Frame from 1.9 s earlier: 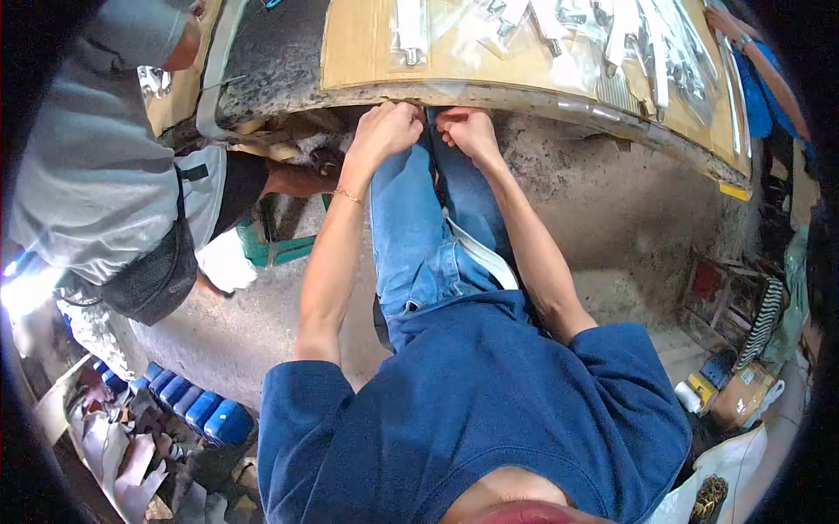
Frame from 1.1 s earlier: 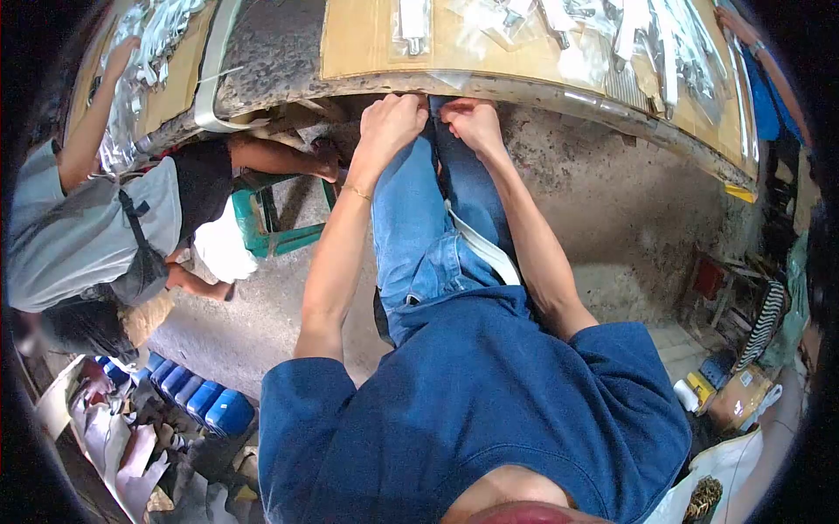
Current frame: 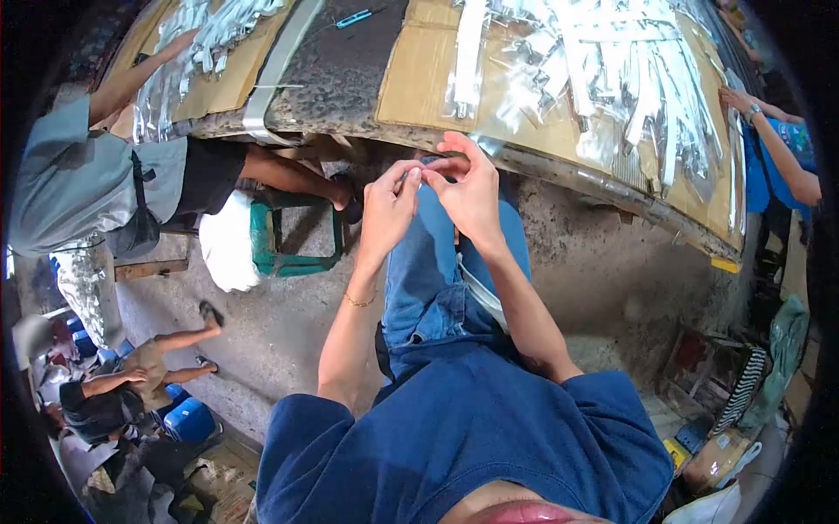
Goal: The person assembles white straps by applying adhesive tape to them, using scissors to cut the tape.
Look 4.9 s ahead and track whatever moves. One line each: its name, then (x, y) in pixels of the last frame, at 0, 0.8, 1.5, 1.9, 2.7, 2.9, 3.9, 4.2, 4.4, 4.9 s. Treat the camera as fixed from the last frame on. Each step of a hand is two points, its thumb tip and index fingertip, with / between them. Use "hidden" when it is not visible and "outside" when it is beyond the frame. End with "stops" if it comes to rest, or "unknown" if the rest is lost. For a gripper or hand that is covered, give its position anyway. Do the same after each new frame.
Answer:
white suspender strap in clear plastic sleeve: (469, 46) (469, 46) (469, 46) (469, 46) (469, 46) (469, 46) (577, 48) stops
left hand: (417, 169)/(425, 172) (382, 82)/(388, 59) (392, 59)/(387, 56) (378, 65)/(400, 54) (558, 161)/(573, 140) (578, 175)/(597, 168) (575, 106)/(572, 106) (560, 96)/(551, 89) (564, 98)/(571, 77) (571, 109)/(576, 96)
right hand: (426, 169)/(445, 137) (424, 63)/(438, 39) (420, 55)/(441, 32) (430, 51)/(444, 33) (606, 204)/(608, 200) (627, 220)/(628, 216) (614, 121)/(626, 104) (574, 77)/(585, 61) (569, 81)/(581, 65) (588, 80)/(594, 66)

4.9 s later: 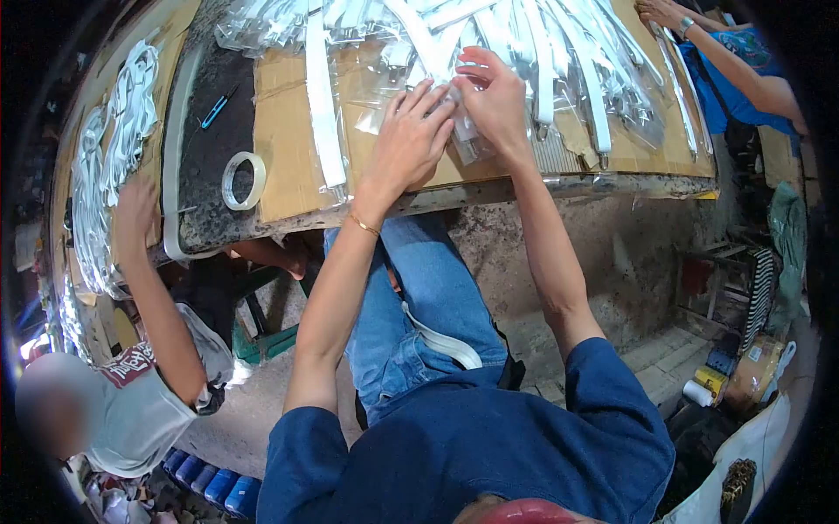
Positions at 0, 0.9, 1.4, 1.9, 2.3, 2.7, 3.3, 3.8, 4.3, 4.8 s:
white suspender strap in clear plastic sleeve: (427, 47) (430, 58) (425, 49) (422, 44) (422, 40) (421, 40) (359, 3) outside outside hidden
left hand: (450, 122)/(453, 101) (439, 129)/(456, 105) (441, 129)/(452, 110) (438, 131)/(452, 110) (439, 130)/(453, 107) (444, 132)/(457, 111) (433, 146)/(422, 120) (393, 127)/(383, 115) (76, 369)/(47, 361) unknown
right hand: (461, 75)/(463, 53) (465, 57)/(459, 52) (445, 72)/(441, 70) (443, 77)/(437, 73) (445, 71)/(435, 60) (449, 81)/(444, 77) outside outside unknown

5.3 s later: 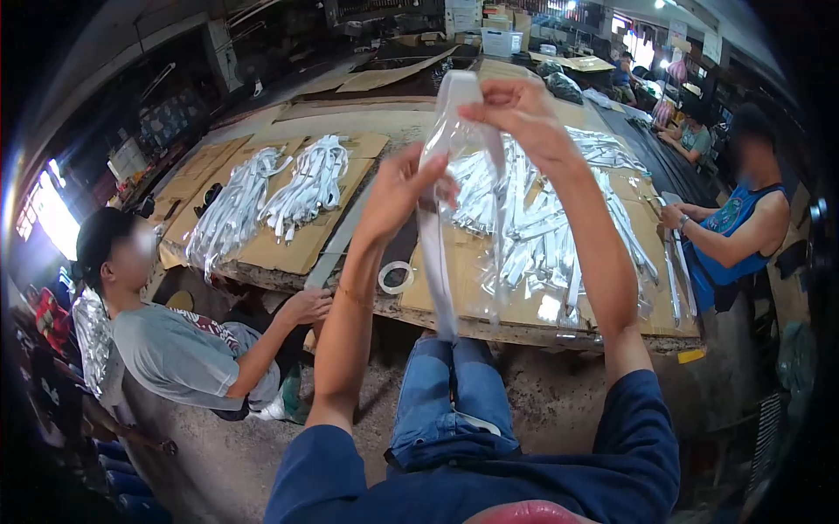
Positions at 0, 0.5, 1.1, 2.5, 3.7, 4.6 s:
white suspender strap in clear plastic sleeve: (448, 144) (498, 120) (476, 110) (476, 157) (487, 162) (495, 170)
left hand: (445, 161)/(449, 166) (417, 279)/(417, 279) (414, 198)/(410, 197) (443, 199)/(433, 189) stops
right hand: (458, 113)/(459, 102) (536, 67)/(535, 63) (522, 62)/(523, 60) (527, 147)/(534, 144) (537, 148)/(540, 154) (520, 134)/(521, 130)

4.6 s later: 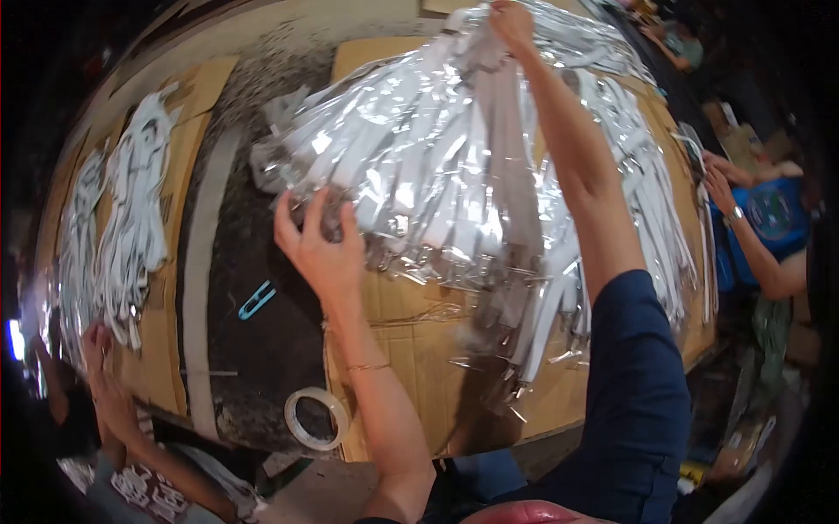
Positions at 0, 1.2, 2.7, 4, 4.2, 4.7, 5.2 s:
white suspender strap in clear plastic sleeve: (452, 85) (471, 93) hidden hidden hidden hidden hidden
white suspender strap in clear plastic sleeve: hidden (634, 235) hidden hidden (722, 336) (517, 231) (523, 311)
left hand: (346, 209)/(326, 192) (324, 204)/(306, 200) unknown
right hand: (493, 12)/(493, 6) (653, 137)/(653, 156) unknown

